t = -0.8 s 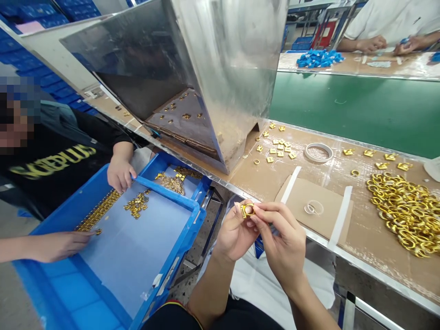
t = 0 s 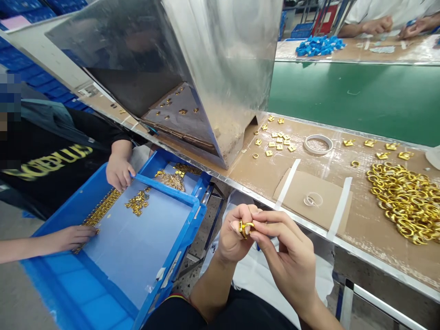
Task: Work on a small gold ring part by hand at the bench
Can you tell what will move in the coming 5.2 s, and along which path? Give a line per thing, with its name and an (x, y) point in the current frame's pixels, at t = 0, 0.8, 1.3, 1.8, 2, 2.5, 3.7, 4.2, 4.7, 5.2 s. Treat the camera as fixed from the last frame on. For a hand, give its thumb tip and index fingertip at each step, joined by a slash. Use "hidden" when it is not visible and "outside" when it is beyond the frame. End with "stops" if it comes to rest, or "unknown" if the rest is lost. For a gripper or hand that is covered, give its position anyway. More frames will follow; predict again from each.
small gold ring with square base: (245, 228) (254, 225) (269, 251) (270, 252) (269, 251) (269, 258) (262, 278) (259, 272) (266, 265) (267, 268)
left hand: (244, 222)/(242, 232) (251, 221)/(249, 231) (280, 275)/(267, 255) (284, 278)/(272, 253) (282, 271)/(270, 251) (281, 281)/(269, 259) (276, 304)/(263, 279) (267, 290)/(257, 270) (278, 289)/(266, 267) (282, 290)/(278, 256)
right hand: (254, 229)/(252, 228) (261, 228)/(259, 224) (273, 260)/(275, 233) (275, 258)/(274, 237) (273, 258)/(276, 237) (274, 252)/(269, 250) (268, 272)/(263, 274) (266, 267)/(262, 268) (271, 264)/(269, 265) (276, 289)/(265, 273)

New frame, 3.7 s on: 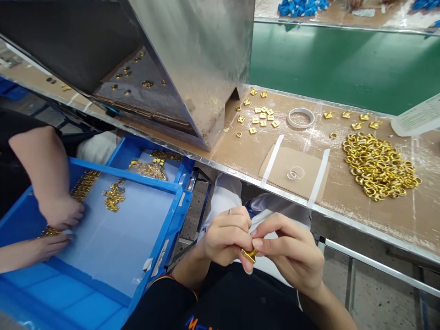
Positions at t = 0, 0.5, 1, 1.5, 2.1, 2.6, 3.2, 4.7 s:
small gold ring with square base: (250, 254) (245, 249) (253, 241) (254, 244) (255, 251) (256, 259) (257, 254) (266, 235)
left hand: (264, 277)/(251, 254) (254, 266)/(245, 247) (265, 261)/(253, 243) (269, 262)/(264, 231) (264, 267)/(271, 240) unknown
right hand: (255, 247)/(250, 251) (252, 243)/(249, 245) (258, 240)/(255, 241) (263, 262)/(253, 249) (266, 266)/(252, 255) (269, 264)/(253, 257) (269, 257)/(252, 252) (270, 247)/(267, 238)

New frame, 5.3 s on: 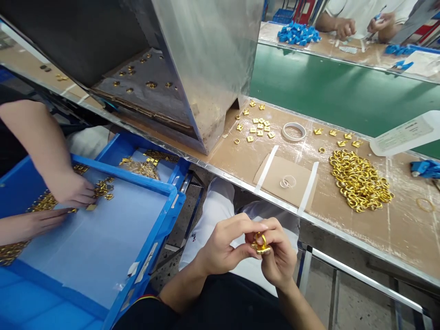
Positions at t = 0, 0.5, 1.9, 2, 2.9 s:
small gold ring with square base: (261, 243) (268, 245) (277, 257) (278, 257) (270, 234)
left hand: (263, 259)/(269, 230) (269, 261)/(272, 230) (279, 270)/(288, 247) (280, 270)/(289, 245) (269, 233)/(268, 228)
right hand: (265, 248)/(256, 245) (267, 249)/(262, 249) (276, 259)/(270, 258) (277, 257)/(270, 256) (267, 244)/(276, 228)

